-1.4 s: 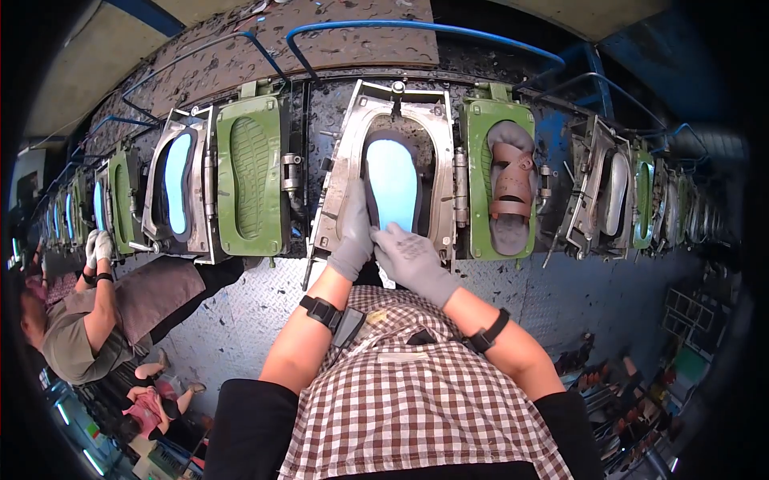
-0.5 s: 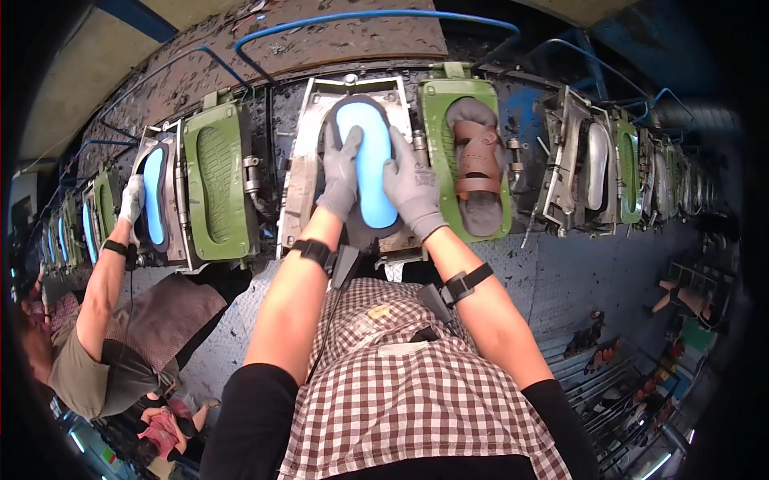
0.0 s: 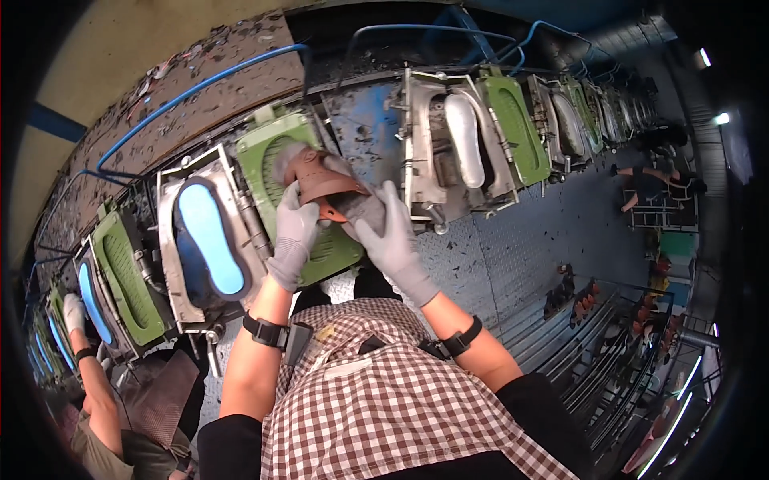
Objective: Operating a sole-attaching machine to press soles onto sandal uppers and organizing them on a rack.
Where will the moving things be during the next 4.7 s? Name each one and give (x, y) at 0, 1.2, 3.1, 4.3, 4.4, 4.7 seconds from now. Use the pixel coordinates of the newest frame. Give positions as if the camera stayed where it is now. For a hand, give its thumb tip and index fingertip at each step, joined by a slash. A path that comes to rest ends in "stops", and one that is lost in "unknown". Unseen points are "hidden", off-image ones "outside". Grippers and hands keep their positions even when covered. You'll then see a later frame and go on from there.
brown sandal with blue underside: (329, 192) (449, 148) hidden hidden hidden hidden
brown sandal with blue underside: hidden hidden (676, 257) (669, 256) (669, 256) (672, 204)
brown sandal with blue underside: hidden hidden (674, 263) (662, 265) (662, 266) (661, 216)
brown sandal with blue underside: hidden hidden (671, 269) (654, 272) (652, 272) (646, 240)
brown sandal with blue underside: hidden hidden (668, 277) (655, 282) (655, 283) (652, 245)
left hand: (315, 207)/(312, 178) (429, 167)/(428, 162) (619, 181)/(617, 176) (655, 268)/(654, 266) (655, 268)/(653, 265) (649, 212)/(647, 209)
right hand: (361, 223)/(393, 180) (467, 194)/(460, 184) (624, 255)/(622, 254) (644, 284)/(641, 285) (645, 288)/(641, 289) (641, 253)/(638, 257)

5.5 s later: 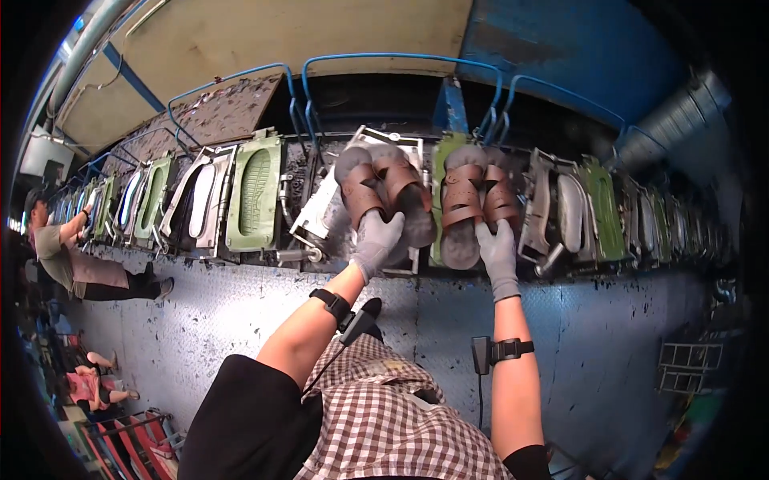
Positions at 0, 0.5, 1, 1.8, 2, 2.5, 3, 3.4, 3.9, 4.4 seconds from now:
brown sandal with blue underside: (359, 188) (289, 186) (220, 174) (203, 208) (200, 209) (208, 198) (205, 191) stops
brown sandal with blue underside: (405, 192) (411, 181) (411, 181) (411, 181) (411, 181) (411, 181) (411, 181) (395, 185) (409, 145) (369, 201)
brown sandal with blue underside: (501, 198) (484, 191) stops
silver metal shoe last: hidden (378, 205) (378, 205) (378, 205) (378, 205) (378, 205) (378, 205) (370, 209) (366, 223) hidden
left hand: (401, 212)/(379, 208) (307, 220)/(319, 215) (199, 191)/(209, 195) (189, 216)/(203, 220) (204, 195)/(215, 194) (214, 181)/(221, 174) (204, 192)/(200, 183) (367, 198)/(366, 195) (370, 221)/(373, 214) (351, 232)/(359, 229)
right hand: (487, 226)/(497, 220) (347, 237)/(346, 220) (257, 201)/(264, 189) (192, 244)/(201, 230) (205, 217)/(223, 204) (218, 200)/(232, 181) (340, 190)/(354, 183) (407, 208)/(421, 214) (397, 174)/(401, 169) (359, 235)/(363, 229)

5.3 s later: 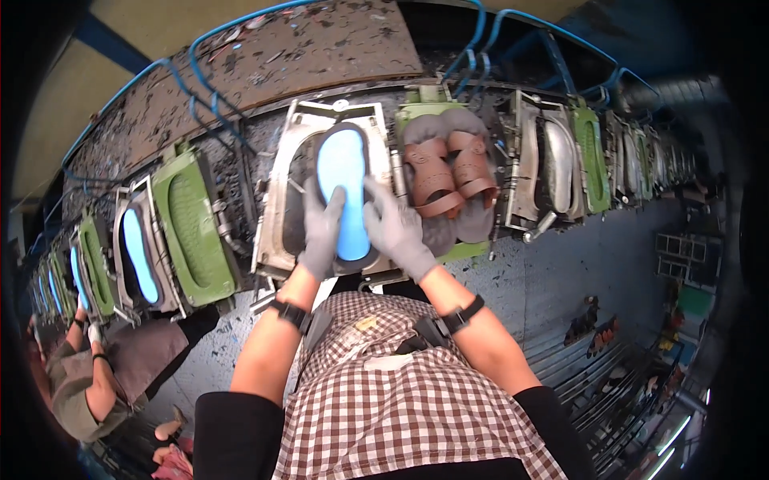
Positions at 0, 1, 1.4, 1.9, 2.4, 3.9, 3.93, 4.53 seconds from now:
brown sandal with blue underside: (430, 178) (561, 168) (583, 139) (545, 171) (545, 192) (596, 160) stops
brown sandal with blue underside: (472, 172) (472, 172) (472, 172) (472, 172) (472, 172) (659, 153) (658, 150) (622, 165)
silver metal shoe last: (558, 164) (558, 164) (529, 163) hidden hidden hidden hidden hidden
left hand: (342, 190)/(316, 173) (571, 189)/(553, 174) (530, 142)/(520, 147) (515, 174)/(508, 174) (547, 170)/(523, 154) (620, 155)/(608, 150) (619, 156)/(606, 152) (622, 180)/(613, 168)
right hand: (372, 206)/(371, 180) (577, 197)/(565, 196) (595, 166)/(595, 152) (551, 218)/(546, 204) (548, 198)/(545, 188) (648, 161)/(644, 156) (648, 157)/(644, 152) (628, 202)/(624, 193)

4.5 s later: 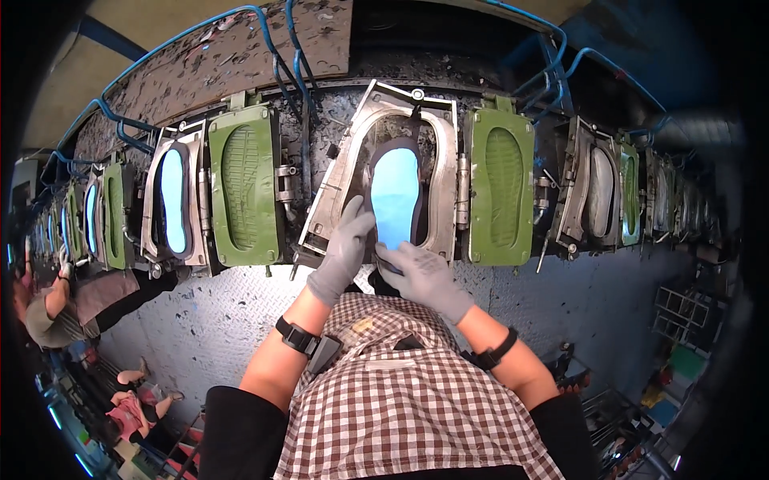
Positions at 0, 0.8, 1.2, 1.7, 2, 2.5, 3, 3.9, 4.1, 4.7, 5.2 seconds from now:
brown sandal with blue underside: (395, 196) (415, 177) (417, 162) (416, 188) (426, 193) (425, 185) (419, 189) (399, 202) (373, 202) (345, 159) hidden
hinged metal mold frame: (342, 174) (342, 174) (342, 174) (359, 193) (392, 198) (389, 196) (389, 196) (389, 196) (389, 196) hidden hidden
left hand: (381, 227)/(376, 201) (406, 154)/(397, 145) (433, 217)/(419, 183) (349, 281)/(366, 278) (419, 306)/(433, 296) (416, 244)/(421, 236) (413, 293)/(402, 290) (342, 191)/(350, 189) (334, 185)/(332, 167) (378, 260)/(377, 257) (559, 266)/(559, 260)
right hand: (387, 273)/(387, 252) (428, 176)/(439, 154) (370, 180)/(369, 173) (385, 150)/(380, 141) (426, 193)/(423, 176) (438, 248)/(430, 236) (426, 245)/(427, 237) (389, 154)/(391, 143) (372, 156)/(376, 140) (566, 298)/(565, 286) (606, 373)/(606, 368)

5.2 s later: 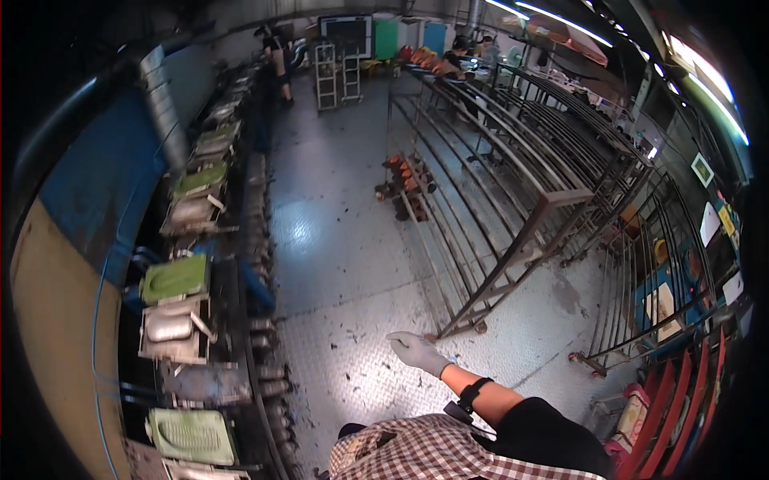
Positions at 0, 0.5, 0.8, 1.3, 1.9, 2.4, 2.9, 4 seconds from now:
pair of brown sandals: hidden (443, 70) (443, 70) (443, 70) (443, 74) (453, 84) (463, 92) (479, 101)
left hand: (297, 458)/(293, 451) (282, 342)/(286, 344) (299, 237)/(300, 239) (316, 167)/(318, 171) (395, 63)/(399, 59) (429, 65)/(434, 62) (430, 65)/(433, 66) (427, 64)/(432, 59)
right hand: (393, 343)/(389, 336) (408, 187)/(406, 183) (405, 135)/(407, 131) (414, 74)/(415, 65) (432, 64)/(454, 66) (445, 77)/(457, 78) (461, 83)/(471, 86) (473, 93)/(485, 97)

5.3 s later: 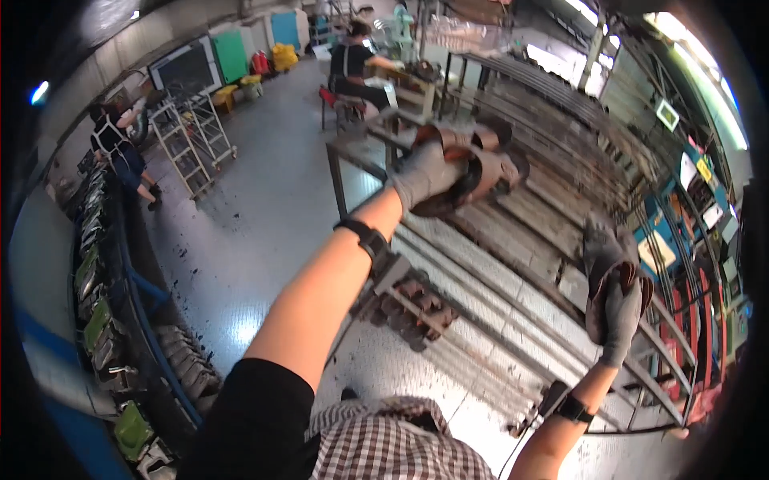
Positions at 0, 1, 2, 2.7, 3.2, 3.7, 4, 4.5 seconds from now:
pair of brown sandals: (469, 166) (450, 155) (416, 119) (392, 94) (382, 82) (383, 84) (385, 84) (379, 80)
pair of brown sandals: (613, 276) (606, 263) (571, 206) (556, 183) (549, 158) stops
left hand: (467, 164)/(468, 145) (456, 148)/(463, 131) (418, 118)/(418, 108) (396, 95)/(397, 88) (380, 81)/(381, 74) (379, 85)/(380, 75) (379, 83)/(381, 74) (377, 78)/(379, 70)
right hand: (618, 274)/(628, 269) (614, 262)/(621, 255) (572, 205)/(590, 207) (570, 190)/(582, 184) (557, 162)/(572, 159) stops

